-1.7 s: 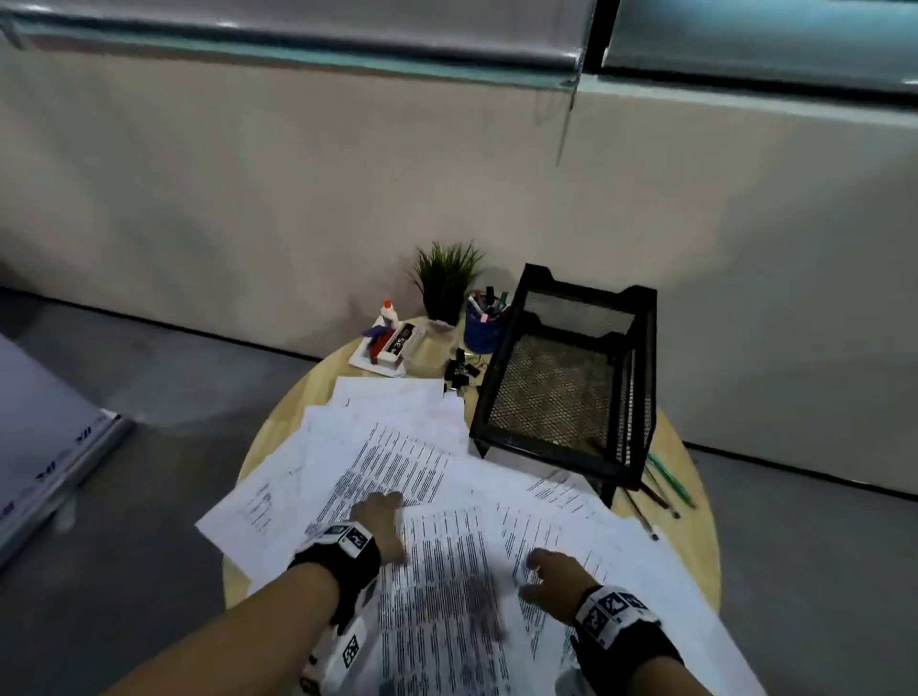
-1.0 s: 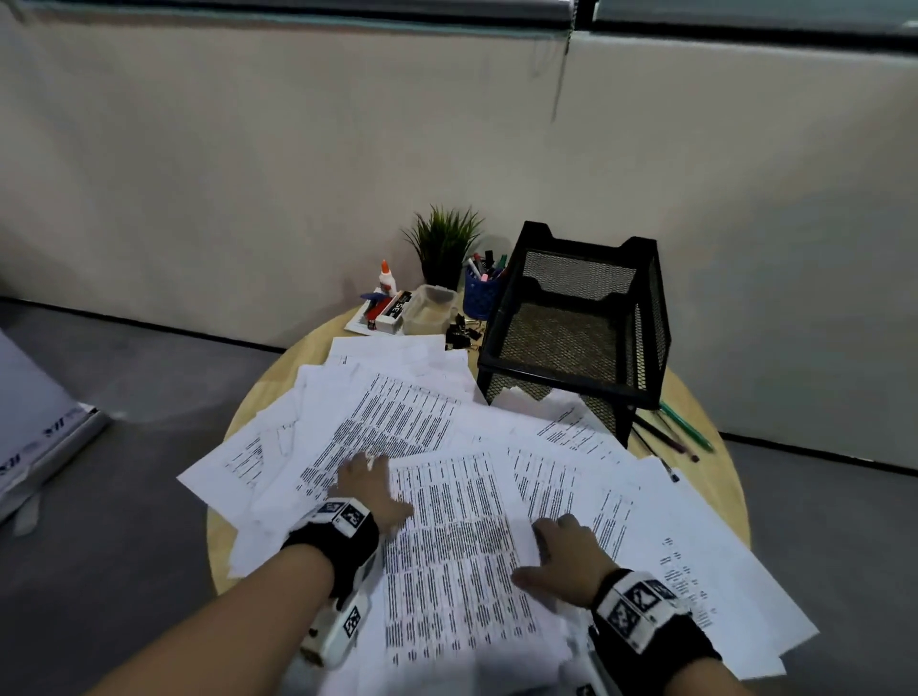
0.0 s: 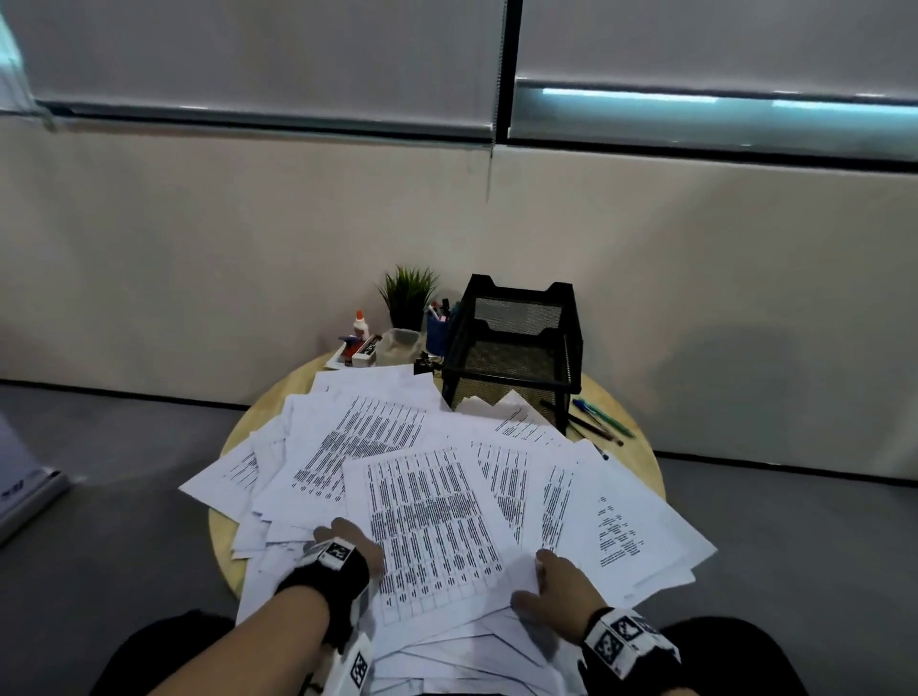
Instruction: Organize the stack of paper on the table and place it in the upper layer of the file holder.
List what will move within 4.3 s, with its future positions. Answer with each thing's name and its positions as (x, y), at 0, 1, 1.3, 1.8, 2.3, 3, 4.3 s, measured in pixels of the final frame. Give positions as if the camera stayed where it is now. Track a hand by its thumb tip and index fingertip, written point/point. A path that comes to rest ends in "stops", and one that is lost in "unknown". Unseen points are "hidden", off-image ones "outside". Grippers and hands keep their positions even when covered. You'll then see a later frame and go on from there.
stack of printed papers: (427, 522) (434, 524) (485, 522) (511, 512) (485, 514) (492, 527) (525, 511)
left hand: (373, 559)/(345, 542) (372, 541)/(329, 524) (375, 554)/(349, 526) (405, 546)/(388, 524) (424, 541)/(402, 520) (437, 550)/(437, 527) (428, 544)/(385, 493)
right hand: (512, 594)/(534, 581) (526, 570)/(521, 551) (574, 565)/(577, 569) (598, 551)/(599, 553) (563, 568)/(577, 564) (562, 568)/(585, 558) (588, 555)/(582, 534)

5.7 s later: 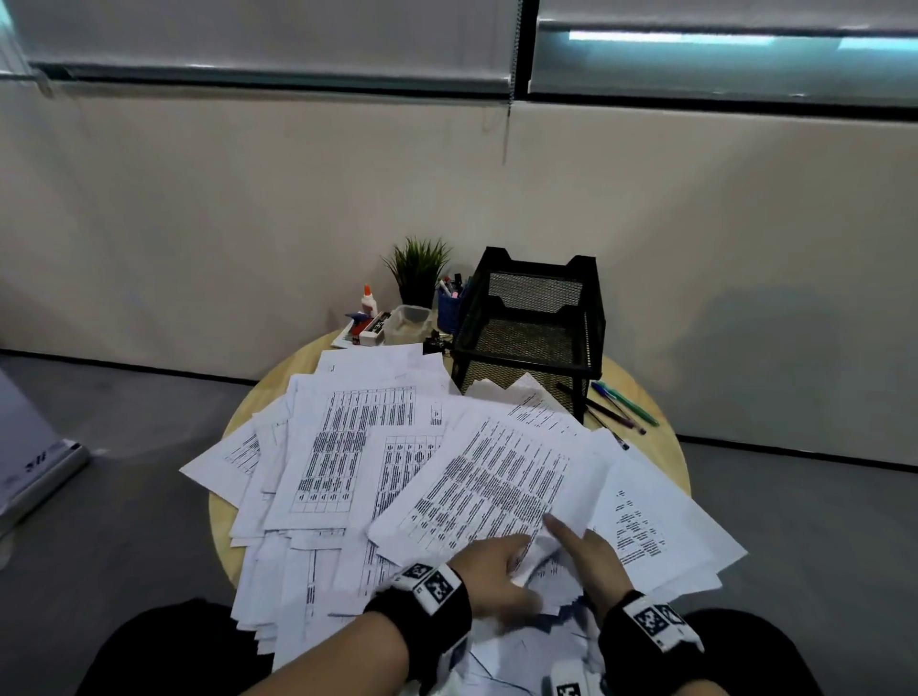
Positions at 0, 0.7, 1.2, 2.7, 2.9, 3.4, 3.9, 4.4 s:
stack of printed papers: (495, 488) (520, 511) (510, 512) (509, 378) (505, 433) (513, 446) stops
left hand: (544, 590)/(537, 547) (432, 522)/(424, 516) (429, 521)/(415, 533) (445, 397)/(441, 374) (450, 404)/(443, 385) (462, 389)/(458, 378) (451, 325)/(459, 336) (467, 340)/(451, 336)
right hand: (537, 519)/(544, 530) (559, 553)/(564, 554) (541, 549)/(551, 546) (547, 419)/(552, 397) (547, 427)/(557, 404) (557, 411)/(566, 396) (559, 404)/(567, 384) (554, 423)/(557, 412)

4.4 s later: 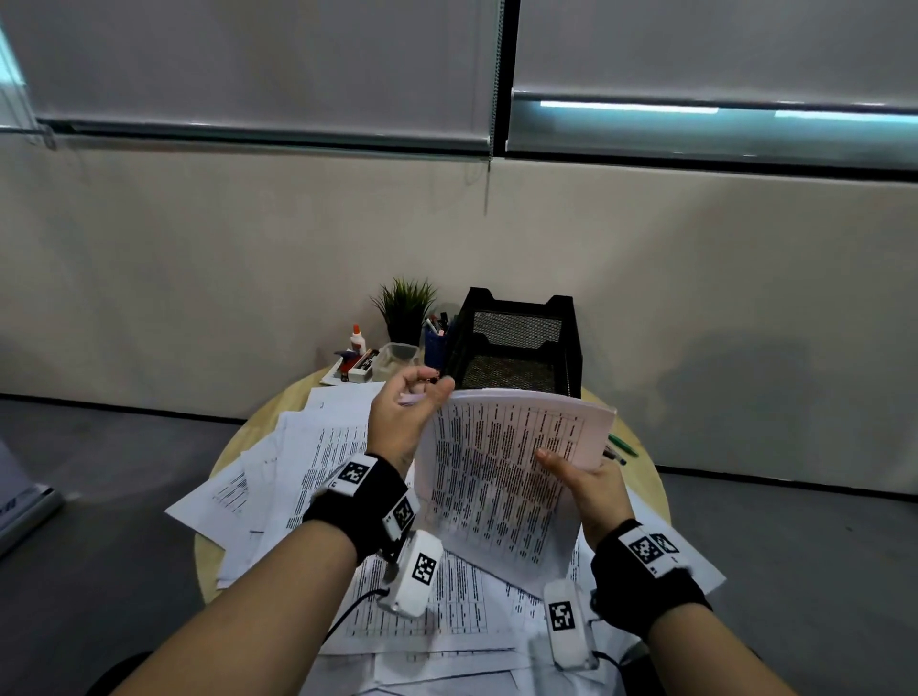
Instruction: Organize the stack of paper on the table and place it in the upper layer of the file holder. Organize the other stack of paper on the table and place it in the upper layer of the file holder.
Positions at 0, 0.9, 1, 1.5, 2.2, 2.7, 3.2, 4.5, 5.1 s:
stack of printed papers: (503, 479) (501, 452) (495, 441) (512, 393) (510, 355) stops
stack of printed papers: (453, 598) (453, 598) (453, 598) (453, 598) (453, 598) (453, 598) (453, 598) (462, 569) (523, 550)
left hand: (453, 377)/(438, 374) (439, 480)/(436, 476) (443, 474)/(439, 466) (446, 443)/(458, 432) (455, 371)/(456, 366) (455, 383)/(442, 366) (406, 523)/(389, 501) (386, 593)/(384, 555) (395, 586)/(392, 561)
right hand: (535, 454)/(538, 443) (531, 515)/(531, 522) (537, 493)/(537, 504) (555, 433)/(555, 421) (562, 388)/(558, 379) (559, 400)/(559, 391) (556, 526)/(569, 510) (566, 623)/(542, 602) (573, 609)/(572, 597)

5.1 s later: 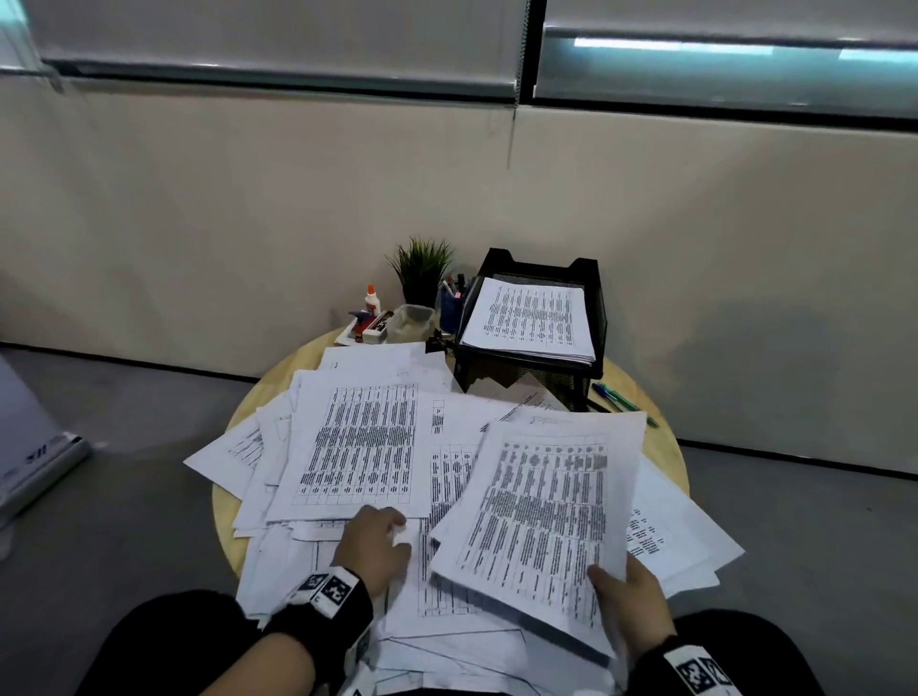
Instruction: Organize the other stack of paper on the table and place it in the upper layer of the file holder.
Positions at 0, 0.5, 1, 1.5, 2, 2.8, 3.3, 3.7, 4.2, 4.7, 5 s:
stack of printed papers: (542, 514) (531, 525) (517, 523) (506, 513) (520, 527) (446, 512) (437, 513) (446, 516) (458, 511) (475, 522) (473, 536)
left hand: (407, 543)/(405, 519) (416, 508)/(392, 475) (451, 499)/(442, 483) (573, 583)/(551, 553) (422, 508)/(382, 501) (390, 544)/(382, 538) (374, 552)/(375, 546) (380, 553)/(377, 541) (389, 545)/(391, 529) (412, 554)/(408, 547) (426, 529)/(413, 528)
right hand: (586, 574)/(584, 562) (585, 577)/(578, 566) (558, 566)/(552, 546) (548, 563)/(548, 558) (601, 581)/(593, 564) (616, 576)/(669, 561) (623, 554)/(679, 560) (607, 554)/(613, 542) (715, 503)/(715, 494) (746, 465)/(746, 462) (676, 476)/(668, 462)

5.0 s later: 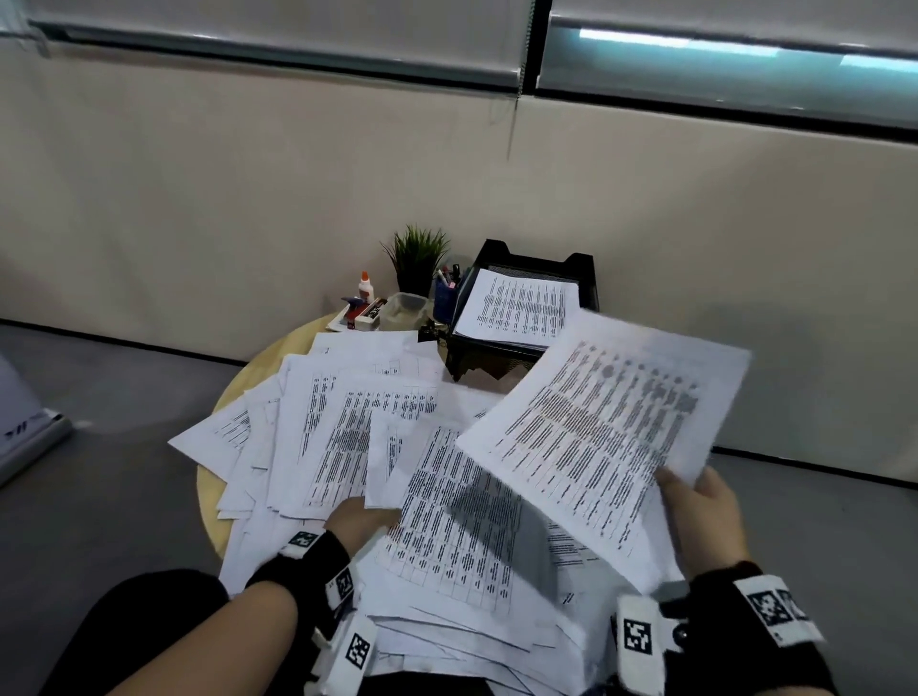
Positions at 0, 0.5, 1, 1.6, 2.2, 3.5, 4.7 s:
stack of printed papers: (459, 525) (493, 518) (470, 517) (492, 484) (499, 440) (503, 435) (518, 397)
left hand: (413, 515)/(400, 514) (400, 519)/(380, 509) (423, 520)/(410, 512) (432, 507)/(405, 472) (473, 426)/(453, 401) (484, 430)/(447, 412) (460, 454)/(467, 438)
right hand: (661, 470)/(654, 457) (554, 527)/(583, 506) (537, 555)/(549, 499) (537, 509)/(534, 490) (547, 445)/(546, 422) (539, 455)/(546, 438) (553, 459)/(556, 448)

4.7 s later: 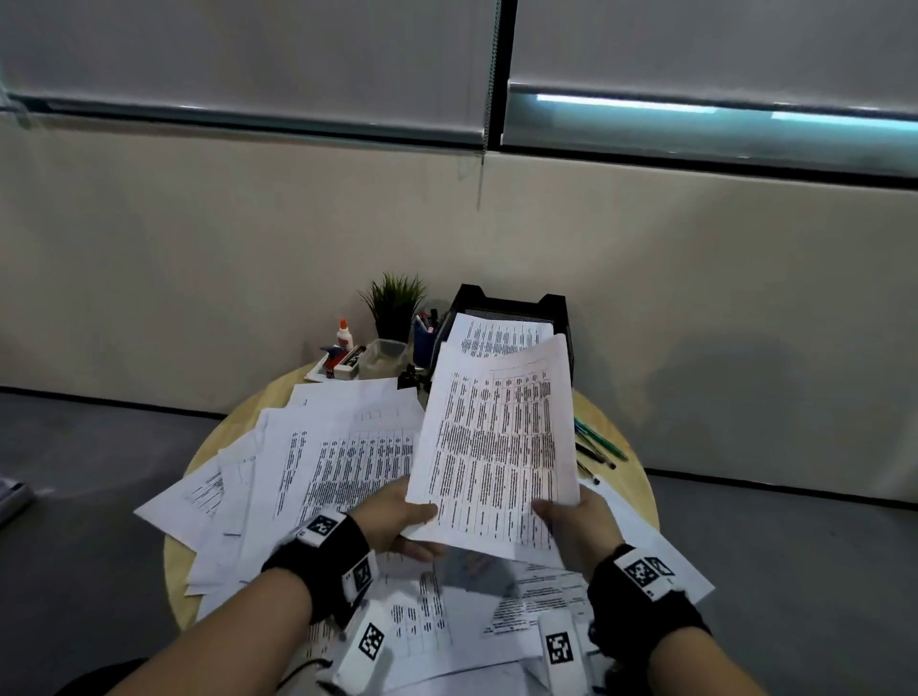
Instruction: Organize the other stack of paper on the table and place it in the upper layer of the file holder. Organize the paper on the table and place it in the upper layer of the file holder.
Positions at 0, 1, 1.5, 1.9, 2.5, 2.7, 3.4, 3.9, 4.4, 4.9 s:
stack of printed papers: (496, 445) (504, 340) (500, 345) (499, 353) stops
loose printed paper sheets: (366, 466) (366, 466) (366, 466) (366, 466) (366, 466) (366, 466) (355, 496) (436, 537) (473, 552) (476, 545)
left hand: (440, 509)/(447, 491) (454, 363)/(452, 353) (447, 362)/(438, 372) (429, 463)/(422, 449) (417, 605)/(384, 527) (416, 598)/(390, 536) (375, 550)/(383, 540) (478, 615)/(476, 600) (352, 555)/(304, 536) (319, 577)/(323, 568)
right hand: (535, 507)/(538, 495) (531, 357)/(532, 373) (532, 383)/(543, 384) (537, 479)/(550, 464) (551, 614)/(560, 589) (546, 618)/(552, 588) (502, 606)/(501, 583) (505, 577)/(515, 588) (568, 621)/(553, 589) (565, 609)/(557, 578)

